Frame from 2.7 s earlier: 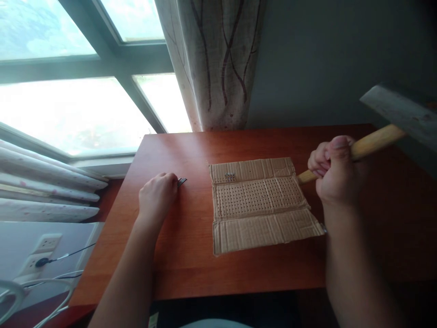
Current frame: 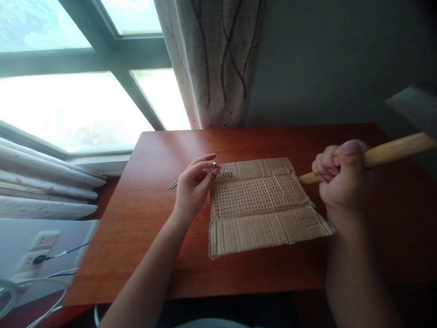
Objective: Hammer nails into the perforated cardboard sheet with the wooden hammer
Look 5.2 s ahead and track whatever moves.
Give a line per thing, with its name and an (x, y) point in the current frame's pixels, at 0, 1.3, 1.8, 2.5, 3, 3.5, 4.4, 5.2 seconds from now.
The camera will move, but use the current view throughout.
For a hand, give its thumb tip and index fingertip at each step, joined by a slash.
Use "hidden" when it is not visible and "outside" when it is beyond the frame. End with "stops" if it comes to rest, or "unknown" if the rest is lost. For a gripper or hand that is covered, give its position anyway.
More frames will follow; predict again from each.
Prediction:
wooden-handled hammer: (397, 149) (399, 150) (398, 150) (290, 102) (241, 148) (243, 153) (235, 158) (237, 161)
right hand: (343, 144)/(344, 168) (344, 143)/(345, 168) (341, 142)/(345, 168) (257, 122)/(289, 145) (243, 162)/(271, 178) (242, 165)/(272, 182) (241, 168)/(271, 184) (242, 171)/(268, 186)

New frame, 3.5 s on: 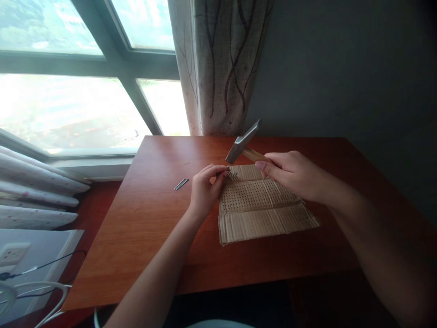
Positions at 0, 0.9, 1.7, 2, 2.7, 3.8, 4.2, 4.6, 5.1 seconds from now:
wooden-handled hammer: (251, 155) (244, 159) (245, 162) (246, 159) (247, 159) (247, 161) (247, 161) (247, 160) (243, 162)
left hand: (227, 173)/(230, 172) (227, 174)/(229, 173) (226, 174)/(229, 175) (226, 174)/(229, 175) (231, 184)/(226, 166) stops
right hand: (252, 165)/(274, 179) (249, 167)/(273, 180) (250, 170)/(271, 183) (249, 170)/(270, 182) (251, 169)/(271, 182) (251, 170)/(271, 183) (249, 170)/(269, 183) stops

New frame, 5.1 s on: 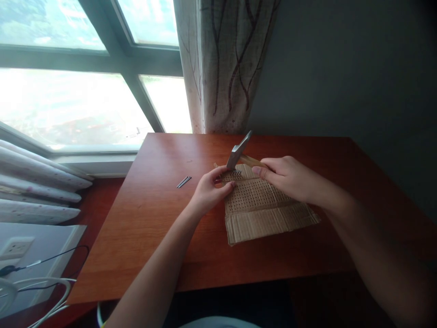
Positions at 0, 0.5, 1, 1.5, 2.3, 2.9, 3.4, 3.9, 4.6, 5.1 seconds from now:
wooden-handled hammer: (248, 160) (248, 162) (247, 165) (315, 141) (367, 144) (367, 147) (372, 148) (368, 149) (363, 148) (368, 150)
steel nail: (183, 182) (183, 182) (183, 182) (183, 182) (183, 182) (182, 179) (181, 174) (212, 168) (222, 165) (228, 165)
left hand: (236, 184)/(235, 170) (237, 184)/(235, 170) (237, 184)/(235, 169) (236, 183)/(235, 166) (189, 173)/(188, 170) (184, 179)/(182, 180) (182, 175)/(179, 173) (216, 171)/(211, 169) (228, 168)/(224, 166) (233, 168)/(228, 165)
right hand: (251, 169)/(271, 181) (251, 170)/(270, 182) (251, 172)/(266, 185) (299, 149)/(307, 161) (340, 137)/(335, 159) (339, 141)/(335, 162) (343, 142)/(339, 164) (339, 142)/(336, 163) (336, 143)/(334, 165) (338, 144)/(337, 162)

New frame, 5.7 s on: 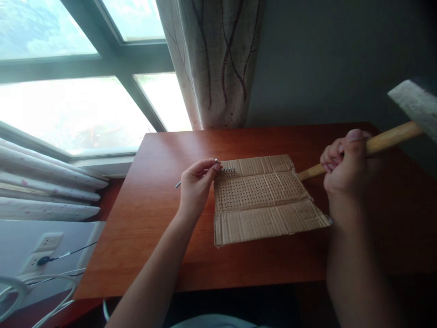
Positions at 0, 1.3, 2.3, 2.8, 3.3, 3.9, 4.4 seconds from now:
wooden-handled hammer: (393, 137) (393, 138) (249, 148) (239, 151) (240, 149) (242, 153) (240, 153)
right hand: (351, 132)/(348, 156) (351, 132)/(348, 157) (248, 168)/(269, 174) (245, 162)/(265, 171) (245, 162)/(263, 170) (247, 166)/(266, 174) (247, 165)/(265, 173)

